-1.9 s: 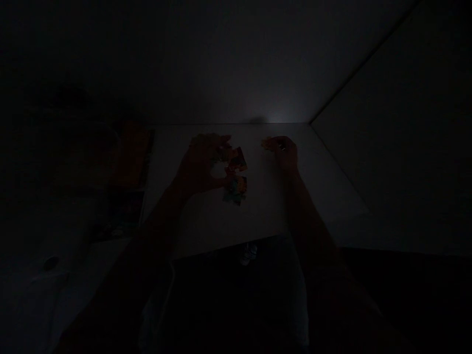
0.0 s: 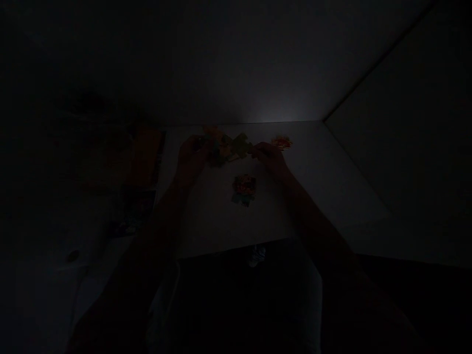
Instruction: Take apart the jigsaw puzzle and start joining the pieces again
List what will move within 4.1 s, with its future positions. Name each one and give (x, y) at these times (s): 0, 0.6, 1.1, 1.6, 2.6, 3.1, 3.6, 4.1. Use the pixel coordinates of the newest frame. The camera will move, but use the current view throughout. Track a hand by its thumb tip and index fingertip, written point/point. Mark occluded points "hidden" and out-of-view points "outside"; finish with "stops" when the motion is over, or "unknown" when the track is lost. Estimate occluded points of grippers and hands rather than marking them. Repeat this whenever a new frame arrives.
green jigsaw piece: (239, 147) (243, 148) (241, 151) (241, 166) (243, 187) stops
blue and yellow jigsaw piece: hidden hidden hidden hidden (239, 156) (255, 140) (271, 143) (267, 143)
right hand: (248, 149)/(250, 155) (251, 150)/(252, 149) (246, 158)/(250, 154) (245, 158)/(253, 157) (239, 161)/(244, 164) (255, 146)/(259, 151) (262, 145)/(264, 146) (270, 140)/(276, 147)

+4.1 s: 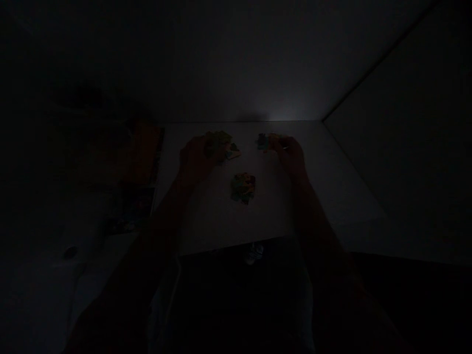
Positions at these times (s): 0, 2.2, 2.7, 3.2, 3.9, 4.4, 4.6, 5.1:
blue and yellow jigsaw piece: (266, 142) (281, 139) stops
yellow jigsaw piece: hidden (234, 155) (243, 153) (241, 177) hidden hidden hidden hidden
red and orange striped jigsaw piece: hidden hidden (220, 144) (222, 145) (240, 175) stops
left hand: (223, 154)/(213, 142) (231, 146)/(227, 148) (220, 137)/(222, 145) (224, 145)/(222, 147) (221, 154)/(214, 142) (208, 154)/(205, 141) (209, 152)/(204, 138) (215, 156)/(208, 147)
right hand: (269, 139)/(276, 146) (246, 161)/(244, 160) (249, 150)/(252, 157) (249, 156)/(251, 157) (247, 159)/(250, 156) (245, 157)/(242, 150) (243, 153)/(243, 150) (230, 157)/(236, 148)

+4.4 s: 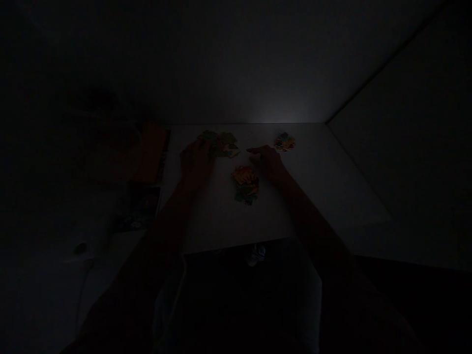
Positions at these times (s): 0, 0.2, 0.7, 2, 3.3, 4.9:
pink and teal jigsaw piece: hidden (232, 152) (236, 151) (248, 140) (263, 168) hidden
left hand: (213, 155)/(210, 142) (213, 153)/(208, 140) (219, 157)/(213, 149) (218, 154)/(224, 147) (231, 160)/(223, 159) (204, 138)/(204, 147)
right hand: (249, 158)/(246, 151) (247, 154)/(247, 151) (234, 159)/(240, 149) (248, 145)/(254, 144) (262, 159)/(259, 154) (226, 165)/(229, 155)

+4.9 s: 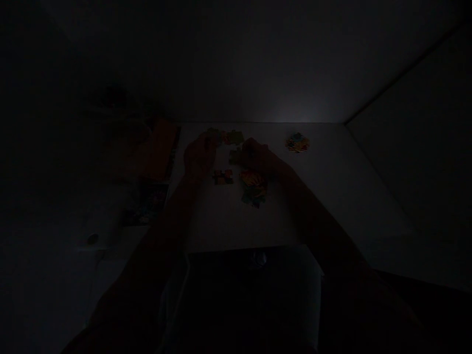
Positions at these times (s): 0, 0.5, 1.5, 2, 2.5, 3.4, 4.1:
dark green jigsaw piece: (237, 155) (223, 190) (220, 193) stops
blue and green jigsaw piece: (235, 138) (235, 138) (239, 139) (243, 145) (244, 165) (243, 169) hidden
olive-backed jigsaw piece: hidden hidden hidden hidden hidden (255, 139) (298, 141)
dark red jigsaw piece: hidden hidden hidden hidden hidden (225, 139) (240, 151)
left hand: (214, 137)/(213, 145) (216, 138)/(216, 144) (215, 141)/(214, 141) (215, 150)/(207, 137) unknown
right hand: (235, 165)/(238, 154) (239, 195)/(231, 176) (237, 150)/(241, 136) (239, 147)/(247, 140) (253, 166)/(254, 162) (258, 144)/(261, 151) (248, 153)/(249, 156)

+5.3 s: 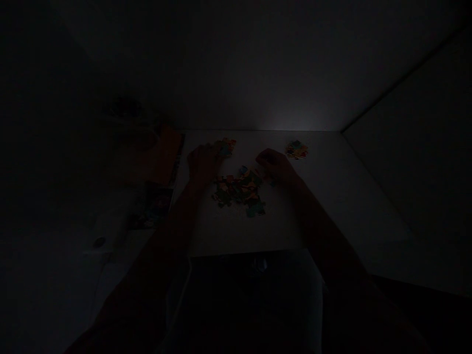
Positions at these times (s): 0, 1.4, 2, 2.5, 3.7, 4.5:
blue jigsaw piece with orange edge: hidden (243, 153) (245, 152) (269, 130) (298, 148) (298, 148)
pink and green jigsaw piece: hidden hidden hidden (229, 147) (242, 152) (248, 156)
left hand: (223, 157)/(220, 146) (237, 152)/(233, 148) (232, 145)/(229, 148) (225, 141)/(219, 144) (239, 147)/(230, 151) (225, 136)/(218, 145)
right hand: (255, 160)/(258, 161) (246, 160)/(248, 163) (253, 153)/(257, 158) (277, 137)/(277, 147) (246, 156)/(251, 160) (255, 154)/(254, 151)

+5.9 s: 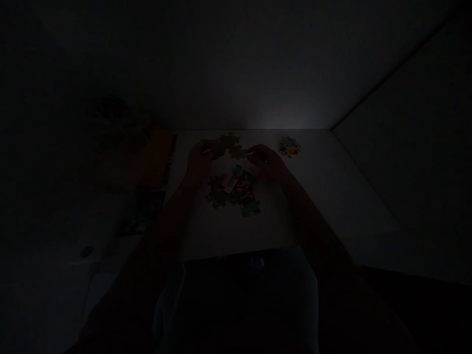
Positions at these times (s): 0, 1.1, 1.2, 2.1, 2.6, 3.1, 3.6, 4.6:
blue jigsaw piece: (231, 145) (241, 153) (244, 150) (290, 147) (290, 147) (290, 147) hidden hidden
orange patterned jigsaw piece: hidden hidden hidden (239, 154) (281, 145) (278, 146) hidden hidden
orange and black jigsaw piece: hidden (222, 144) (223, 145) (219, 145) (217, 146) (214, 146) (272, 143) hidden
left hand: (223, 140)/(217, 147) (219, 135)/(217, 144) (218, 135)/(215, 145) (208, 139)/(209, 146) (203, 133)/(206, 145) (191, 131)/(203, 144) (192, 133)/(205, 144) (207, 135)/(213, 150)
right hand: (244, 157)/(244, 154) (245, 155)/(246, 144) (252, 150)/(253, 142) (236, 159)/(244, 151) (276, 146)/(279, 145) (221, 153)/(226, 144) (274, 142)/(281, 141) (300, 145)/(302, 136)

